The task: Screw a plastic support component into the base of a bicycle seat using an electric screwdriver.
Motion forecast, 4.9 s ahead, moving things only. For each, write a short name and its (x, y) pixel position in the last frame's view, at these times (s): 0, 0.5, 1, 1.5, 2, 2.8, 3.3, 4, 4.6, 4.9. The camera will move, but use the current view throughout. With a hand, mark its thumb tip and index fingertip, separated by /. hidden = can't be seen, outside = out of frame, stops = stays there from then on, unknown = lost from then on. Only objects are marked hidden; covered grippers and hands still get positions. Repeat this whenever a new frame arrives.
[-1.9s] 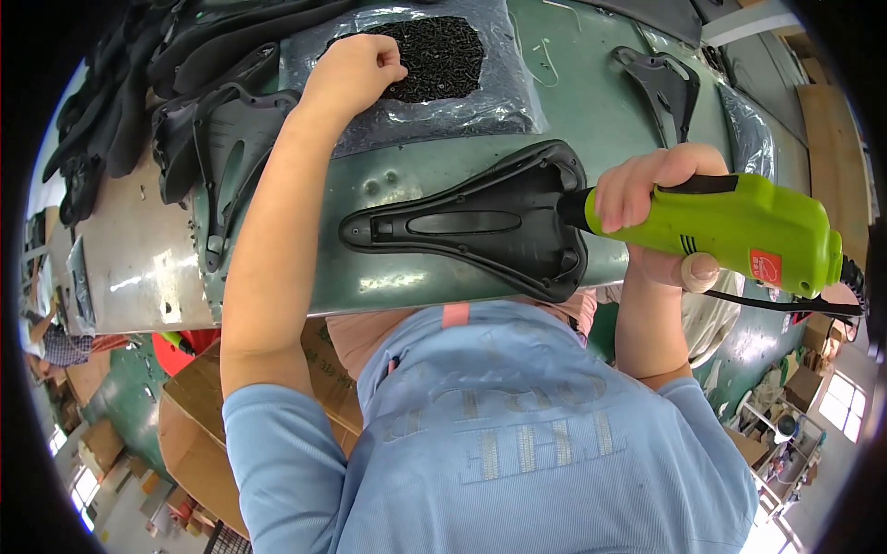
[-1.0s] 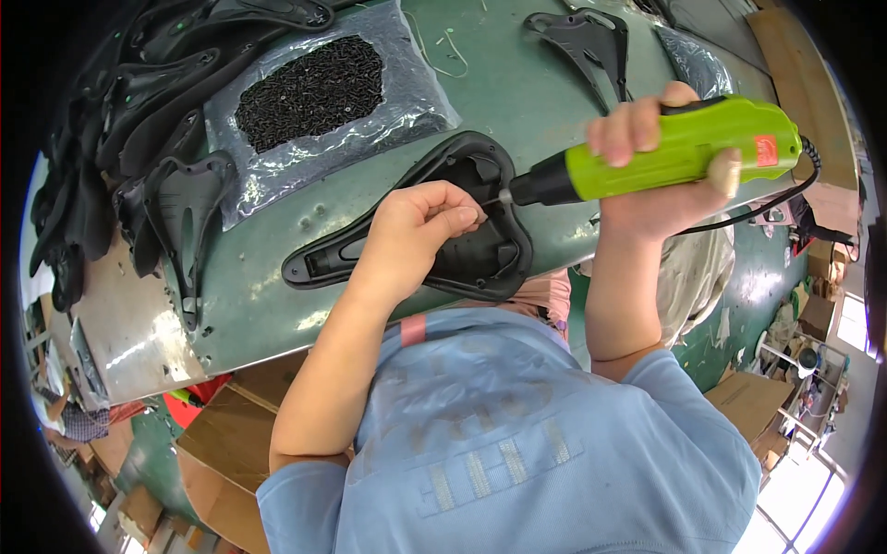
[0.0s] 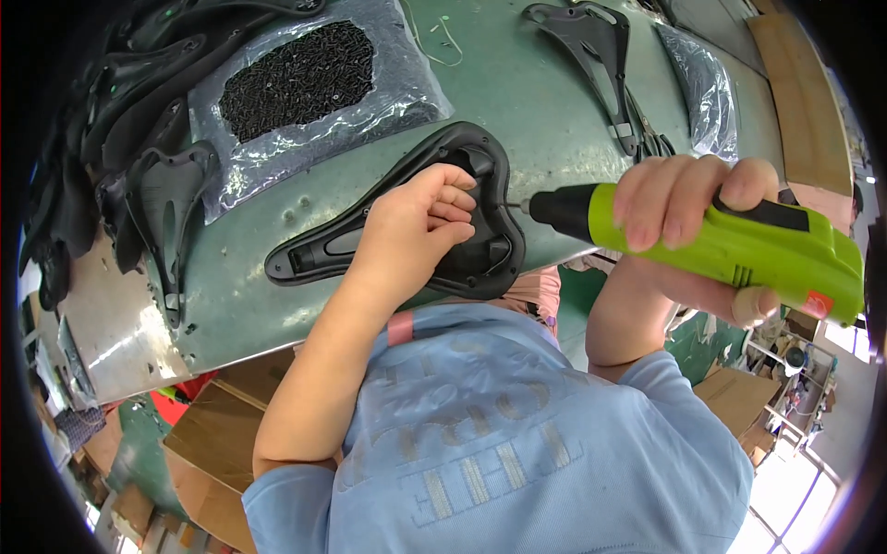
green electric screwdriver: (700, 238) (649, 306) (646, 251) (657, 156) (603, 172) (475, 171) (422, 106) (230, 115) (158, 281) (165, 292)
small black screw: hidden hidden hidden hidden hidden (357, 283) (289, 263) (207, 250) hidden hidden
left hand: (464, 230)/(472, 190) (466, 228)/(481, 183) (473, 215)/(481, 189) (408, 116)/(402, 103) (276, 82)/(274, 81) (371, 288)/(337, 284) (304, 246)/(261, 227) (324, 236)/(295, 236) (326, 241)/(296, 235) (326, 233)/(298, 231)
right hand: (769, 331)/(745, 197) (609, 412)/(588, 257) (623, 367)/(552, 240) (693, 241)/(590, 93) (574, 305)/(495, 123) (777, 206)/outside (675, 31)/outside outside/(124, 63) (252, 392)/(145, 281) (286, 407)/(165, 313)

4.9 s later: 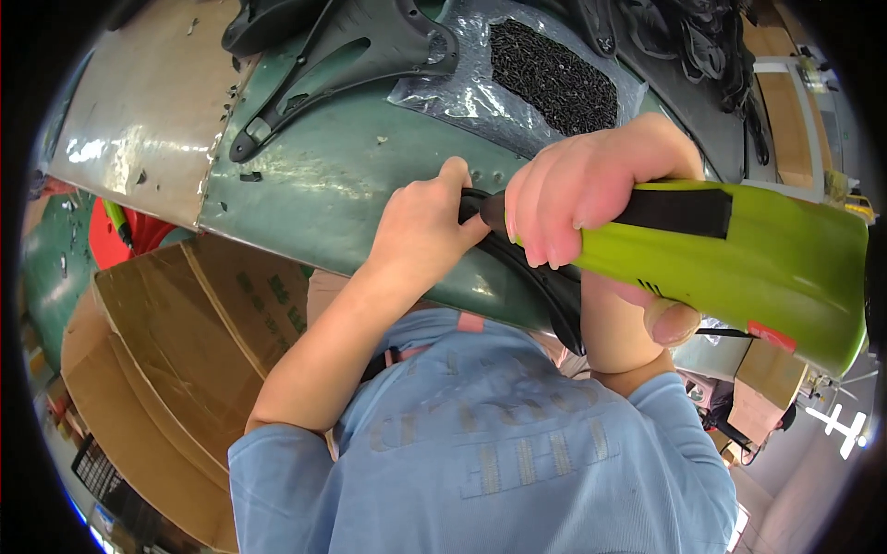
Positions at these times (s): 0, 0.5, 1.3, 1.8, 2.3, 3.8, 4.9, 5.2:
green electric screwdriver: (686, 247) (664, 189) (743, 309) (735, 338) (733, 340) (721, 365) (735, 363) (736, 344)
left hand: (484, 213)/(458, 188) (482, 213)/(468, 189) (486, 97)/(474, 80) (521, 72)/(504, 64) (583, 217)/(567, 251) (515, 285)/(512, 276) (519, 272)/(518, 270) (534, 261)/(545, 264)
right hand: (658, 374)/(595, 216) (599, 327)/(512, 148) (754, 367)/(748, 284) (708, 390)/(711, 294) (755, 398)/(771, 319) (711, 444)/(723, 334) (749, 457)/(780, 372) (769, 419)/(786, 342)

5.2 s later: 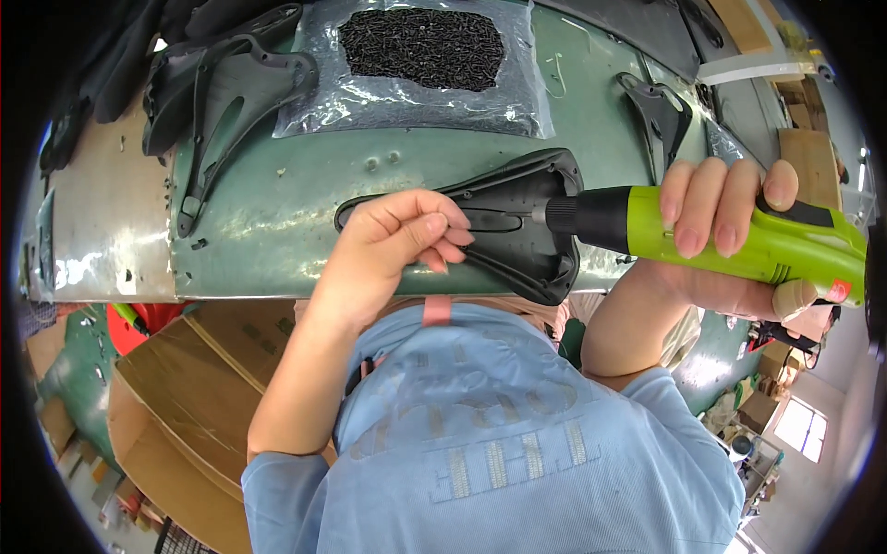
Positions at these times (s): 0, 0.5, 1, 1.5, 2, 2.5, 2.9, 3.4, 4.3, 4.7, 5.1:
green electric screwdriver: (714, 233) (702, 224) (698, 259) (674, 204) (622, 209) (612, 175) (646, 196) (725, 226) (732, 264) (720, 313) (724, 304)
small black screw: hidden (484, 256) (474, 225) (463, 190) stops
small black screw: hidden hidden hidden hidden hidden hidden hidden hidden (547, 254) (539, 250) (588, 278)
left hand: (444, 224)/(460, 222) (478, 251)/(474, 236) (479, 236)/(478, 203) (454, 193)/(445, 186) (454, 193)/(445, 196) (454, 194)/(448, 194) (455, 197)/(447, 196) (405, 76)/(394, 59) (532, 262)/(536, 247) (523, 262)/(530, 248) (504, 291)/(513, 267)
right hand: (801, 328)/(784, 201) (811, 289)/(783, 182) (766, 366)/(756, 239) (727, 314)/(664, 142) (666, 385)/(573, 187) (582, 291)/(523, 176) (635, 348)/(535, 187) (727, 289)/(685, 175) (804, 333)/(791, 242) (765, 408)/(785, 315) (778, 382)/(768, 281)

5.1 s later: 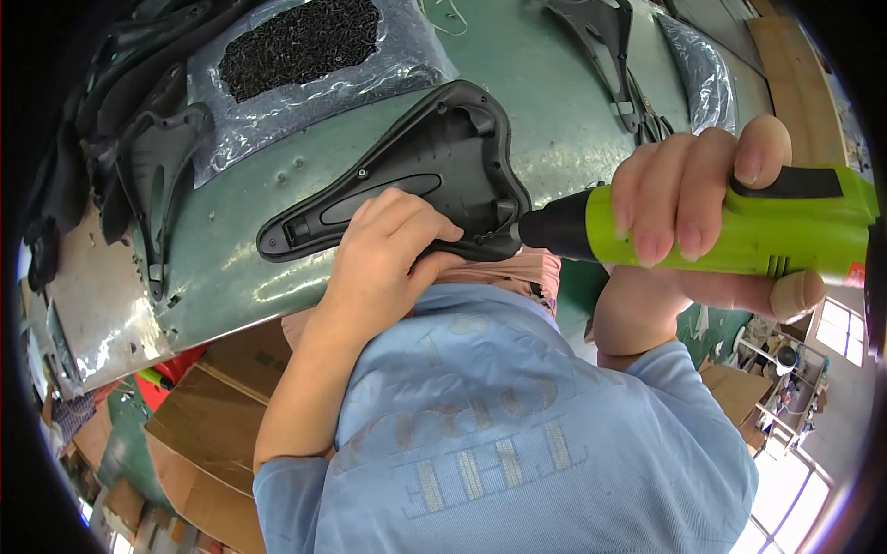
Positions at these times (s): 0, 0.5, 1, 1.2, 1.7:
green electric screwdriver: (707, 226) (673, 315) (674, 351) (686, 322) (678, 150)
small black screw: (485, 235) (447, 253) hidden hidden hidden
left hand: (449, 262)/(446, 235) (456, 262)/(447, 243) (462, 261)/(458, 242) (456, 260)/(448, 244) (316, 60)/(304, 58)
right hand: (808, 335)/(767, 178) (427, 410)/(402, 249) (447, 333)/(470, 285) (734, 496)/(692, 398) (631, 226)/(548, 78)

